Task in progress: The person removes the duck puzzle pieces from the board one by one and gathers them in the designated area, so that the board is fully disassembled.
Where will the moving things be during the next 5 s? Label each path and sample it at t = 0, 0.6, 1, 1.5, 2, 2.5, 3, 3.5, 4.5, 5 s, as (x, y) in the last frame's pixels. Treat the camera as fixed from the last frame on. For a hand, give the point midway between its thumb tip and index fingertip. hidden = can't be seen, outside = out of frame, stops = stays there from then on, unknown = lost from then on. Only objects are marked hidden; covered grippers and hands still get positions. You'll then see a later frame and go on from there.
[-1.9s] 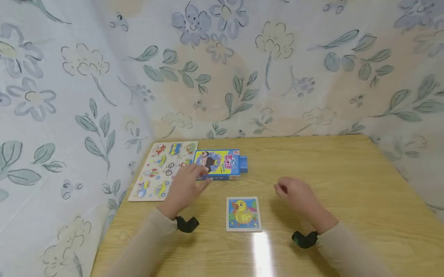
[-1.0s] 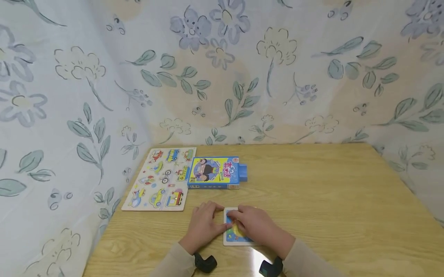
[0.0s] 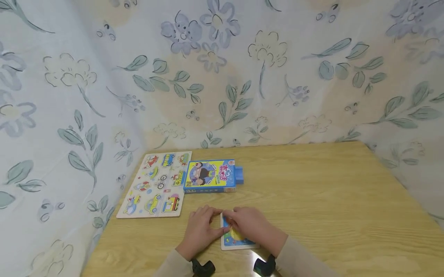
blue puzzle piece with orange beak: (226, 219) (226, 219) (226, 219) (225, 217) (225, 218) (225, 218) (228, 218) (273, 192) stops
right hand: (229, 221) (228, 221) (227, 221) (224, 220) (225, 223) (224, 221) (230, 217) (271, 187) (232, 222) (232, 222)

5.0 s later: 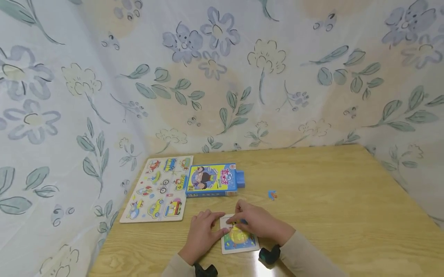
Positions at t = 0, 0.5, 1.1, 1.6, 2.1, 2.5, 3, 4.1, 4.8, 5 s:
duck head puzzle piece: (234, 224) (236, 216) (286, 193) stops
blue corner puzzle piece with pink spot: (246, 220) (246, 220) (246, 220) (246, 220) (245, 222) (246, 218) (304, 187) stops
blue and yellow duck chest puzzle piece: (228, 232) (228, 232) (228, 232) (228, 232) (228, 232) (228, 232) (228, 232) (228, 232) (226, 232) (235, 218)
right hand: (233, 225) (233, 220) (287, 195) (260, 200) (243, 225) (244, 223) (301, 191) (241, 212) (228, 233) (240, 217)

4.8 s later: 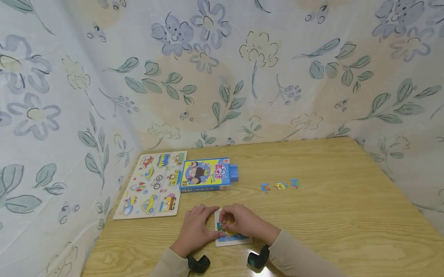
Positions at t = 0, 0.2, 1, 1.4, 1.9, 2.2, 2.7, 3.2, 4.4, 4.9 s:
blue and yellow duck chest puzzle piece: (221, 225) (229, 212) (268, 201) stops
yellow duck body puzzle piece: (233, 225) (233, 225) (233, 225) (233, 225) (233, 225) (232, 223) (263, 199) (286, 200) stops
right hand: (223, 227) (234, 211) (270, 205) (255, 206) (233, 224) (233, 225) (262, 199) (284, 201) (244, 225) (251, 218)

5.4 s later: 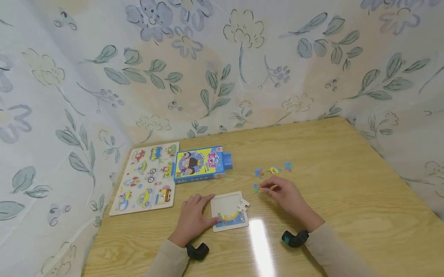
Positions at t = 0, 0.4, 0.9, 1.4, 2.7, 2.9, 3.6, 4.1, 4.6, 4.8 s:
duck tail puzzle piece: (243, 205) (243, 210) (244, 214) (293, 178) (290, 181) stops
blue and green corner puzzle piece: (220, 224) (220, 224) (220, 224) (220, 224) (220, 224) (219, 222) (220, 222) (221, 221) (240, 209) (260, 204)
right hand: (259, 194) (245, 212) (244, 216) (292, 180) (221, 221) (221, 223) (221, 221) (221, 220) (242, 203) (259, 202)

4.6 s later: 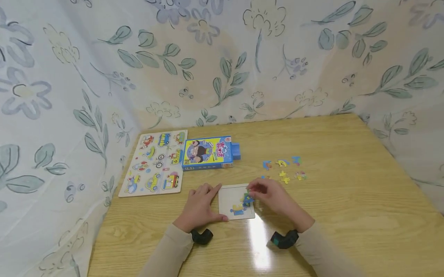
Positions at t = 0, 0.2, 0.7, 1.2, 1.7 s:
blue and green corner puzzle piece: (248, 200) (268, 197) stops
right hand: (250, 195) (267, 195) (264, 199) (235, 214) unknown

